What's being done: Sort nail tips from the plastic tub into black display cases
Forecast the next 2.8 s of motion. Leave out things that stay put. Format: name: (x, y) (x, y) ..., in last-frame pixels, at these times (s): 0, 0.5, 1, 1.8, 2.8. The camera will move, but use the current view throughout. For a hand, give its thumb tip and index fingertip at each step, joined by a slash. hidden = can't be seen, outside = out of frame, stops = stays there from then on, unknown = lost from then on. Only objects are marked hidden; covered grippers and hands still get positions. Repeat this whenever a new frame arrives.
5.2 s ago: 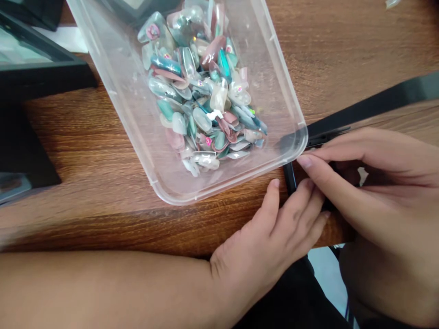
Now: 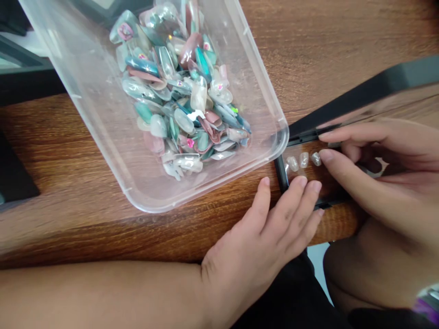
right hand: (324, 155)/(320, 146) (321, 159)/(327, 151) (331, 153)/(331, 142) (327, 153)/(330, 156) (312, 164)/(307, 164)

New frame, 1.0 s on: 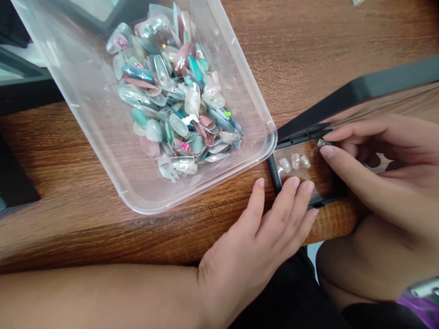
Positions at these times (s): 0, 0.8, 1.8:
right hand: (324, 154)/(324, 142) (321, 154)/(324, 156) (306, 165)/(300, 165)

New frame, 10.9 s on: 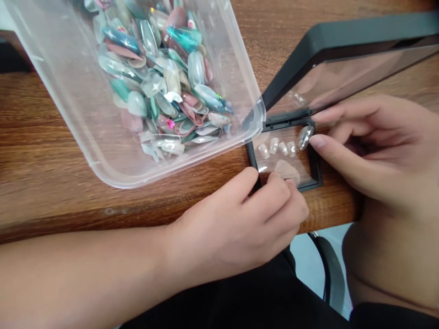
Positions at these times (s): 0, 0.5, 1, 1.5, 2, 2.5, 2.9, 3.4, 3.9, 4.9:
large silver nail tip: (305, 137) (305, 137) (298, 148) (296, 150) (297, 152) (299, 157) (312, 155) (324, 165) (318, 159) (303, 153)
right hand: (310, 141)/(309, 125) (305, 153)/(303, 125) (304, 157)/(295, 136) (299, 159)/(292, 140) (300, 156)/(289, 144) (303, 164)/(309, 166) (306, 163)/(325, 168) (315, 169)/(329, 175) (309, 168)/(310, 163) (313, 153)/(317, 132)

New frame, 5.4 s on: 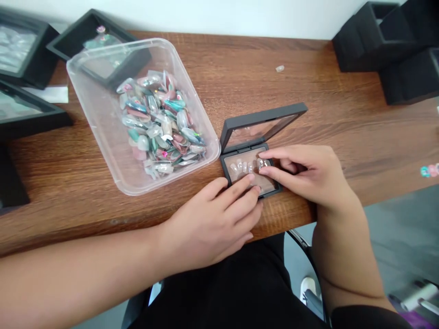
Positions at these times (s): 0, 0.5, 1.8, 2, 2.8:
large silver nail tip: (262, 164) (257, 143) stops
black hinged display case: (252, 151) (251, 150) (247, 138) stops
left hand: (250, 231)/(259, 205) (252, 232)/(259, 203) (253, 231)/(263, 179) (253, 227)/(259, 173) (253, 229)/(256, 176)
right hand: (262, 170)/(260, 160) (257, 175)/(250, 167) (267, 170)/(263, 162) (266, 170)/(263, 163) (267, 169)/(263, 159)

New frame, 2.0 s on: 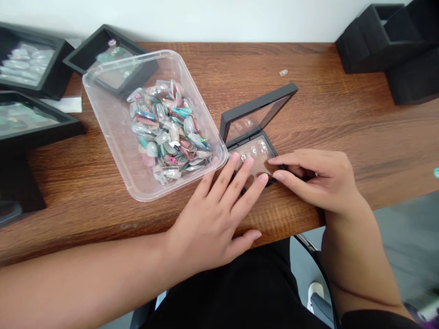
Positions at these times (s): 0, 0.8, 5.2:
black hinged display case: (252, 142) (260, 162) (260, 162)
right hand: (272, 174)/(269, 167) (273, 172)/(269, 163) (287, 178)/(281, 158)

